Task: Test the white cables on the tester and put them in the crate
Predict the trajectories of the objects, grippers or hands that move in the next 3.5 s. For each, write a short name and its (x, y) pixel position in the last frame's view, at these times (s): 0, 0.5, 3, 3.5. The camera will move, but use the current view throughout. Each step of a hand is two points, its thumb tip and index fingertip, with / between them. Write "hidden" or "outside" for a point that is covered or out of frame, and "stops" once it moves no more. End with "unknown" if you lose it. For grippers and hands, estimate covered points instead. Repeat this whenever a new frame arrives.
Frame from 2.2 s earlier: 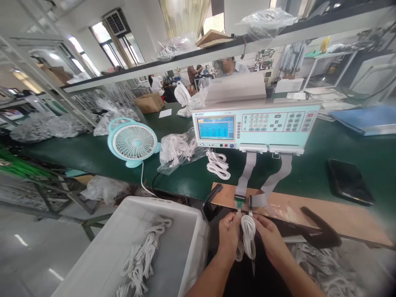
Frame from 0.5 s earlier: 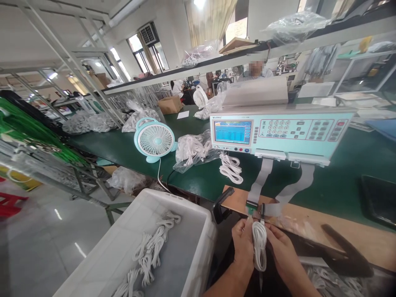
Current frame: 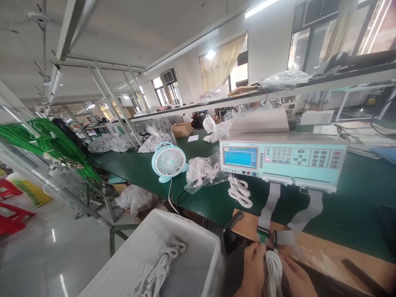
coiled white cable: (273, 271) (276, 283) hidden hidden
left hand: (266, 243)/(263, 258) (269, 250)/(271, 263) unknown
right hand: (274, 257)/(274, 260) (274, 263)/(279, 272) (277, 258)/(272, 262) (274, 254)/(271, 262)

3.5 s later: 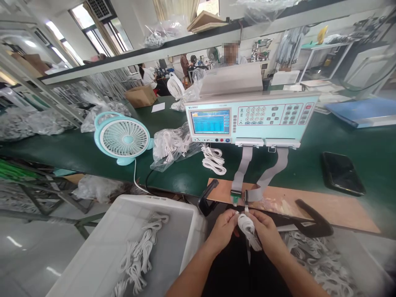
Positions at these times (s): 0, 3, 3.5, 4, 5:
coiled white cable: (248, 229) (243, 223) (268, 262) hidden hidden
coiled white cable: hidden (245, 240) (252, 268) (261, 250) (248, 270)
coiled white cable: hidden (230, 231) (240, 252) (249, 258) (238, 242)
left hand: (240, 214)/(242, 223) (238, 207)/(236, 217) (246, 229)/(244, 242) (244, 226)/(250, 233) (255, 253)/(248, 253)
right hand: (245, 212)/(242, 217) (246, 211)/(247, 219) (268, 234)/(271, 248) (263, 266)/(256, 252) (257, 272)/(259, 269)

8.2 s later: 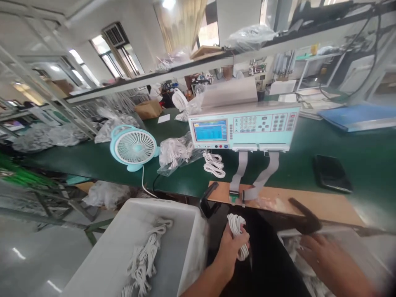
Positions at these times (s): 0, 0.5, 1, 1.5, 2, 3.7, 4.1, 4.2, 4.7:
coiled white cable: (238, 233) (255, 248) (244, 238) (243, 224) (245, 226) hidden (236, 222) (237, 221) (244, 232)
coiled white cable: hidden hidden hidden hidden hidden hidden (132, 283) (170, 261) (235, 255)
coiled white cable: hidden hidden hidden hidden hidden hidden (126, 285) (162, 262) (227, 253)
left hand: (249, 233)/(244, 227) (259, 253)/(261, 245) (241, 233)/(244, 231) (239, 213)/(242, 220) (236, 211)/(237, 221) unknown
right hand: (290, 246)/(295, 247) (264, 243)/(252, 239) (249, 231)/(242, 235) (242, 211)/(241, 216) (241, 209)/(241, 216) unknown

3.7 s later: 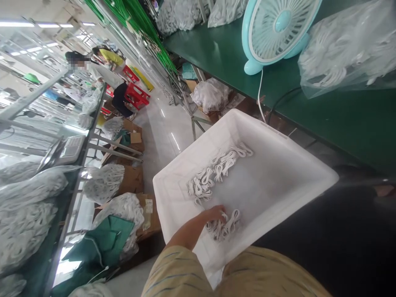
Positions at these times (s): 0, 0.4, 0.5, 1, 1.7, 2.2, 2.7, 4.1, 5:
coiled white cable: hidden (236, 186) (313, 225) outside outside outside outside outside outside
coiled white cable: hidden (231, 183) (301, 216) outside outside outside outside outside outside

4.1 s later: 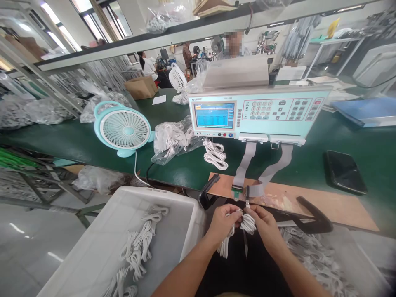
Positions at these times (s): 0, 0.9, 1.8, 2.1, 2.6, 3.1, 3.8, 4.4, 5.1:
coiled white cable: (225, 243) (221, 237) (228, 238) (231, 239) (232, 230) (235, 224) (254, 256) (253, 256) (250, 247)
left hand: (242, 211)/(241, 214) (237, 207)/(237, 219) (236, 205)/(238, 215) (237, 202)/(239, 213) (239, 200)/(238, 211) (239, 199)/(237, 211) (253, 224)/(252, 224) (254, 242)/(251, 247) (242, 223)/(245, 233)
right hand: (246, 208)/(245, 214) (247, 206)/(246, 211) (246, 207)/(245, 209) (246, 207)/(244, 208) (246, 207)/(244, 208) (248, 204)/(246, 208) (281, 258)/(280, 242) (254, 268)/(256, 252) (253, 228)/(250, 235)

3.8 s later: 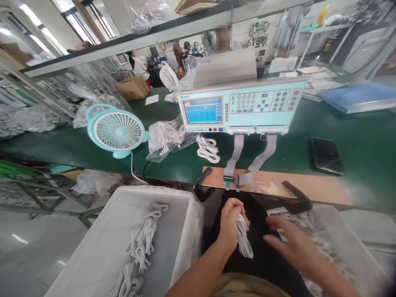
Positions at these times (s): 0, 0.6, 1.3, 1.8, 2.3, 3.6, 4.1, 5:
coiled white cable: (243, 235) (243, 236) (240, 228) (238, 208) (236, 207) hidden hidden (236, 208)
bunch of coiled white cables: hidden hidden hidden hidden hidden outside outside (225, 226)
left hand: (242, 208)/(241, 208) (243, 223)/(241, 228) (232, 209)/(236, 218) (232, 196)/(233, 201) (228, 193)/(230, 202) outside/(150, 294) (172, 273)/(168, 279) (231, 208)/(231, 197)
right hand: (267, 236)/(268, 222) (243, 245)/(246, 232) (242, 212)/(241, 218) (237, 195)/(235, 199) (236, 193)/(234, 195) unknown

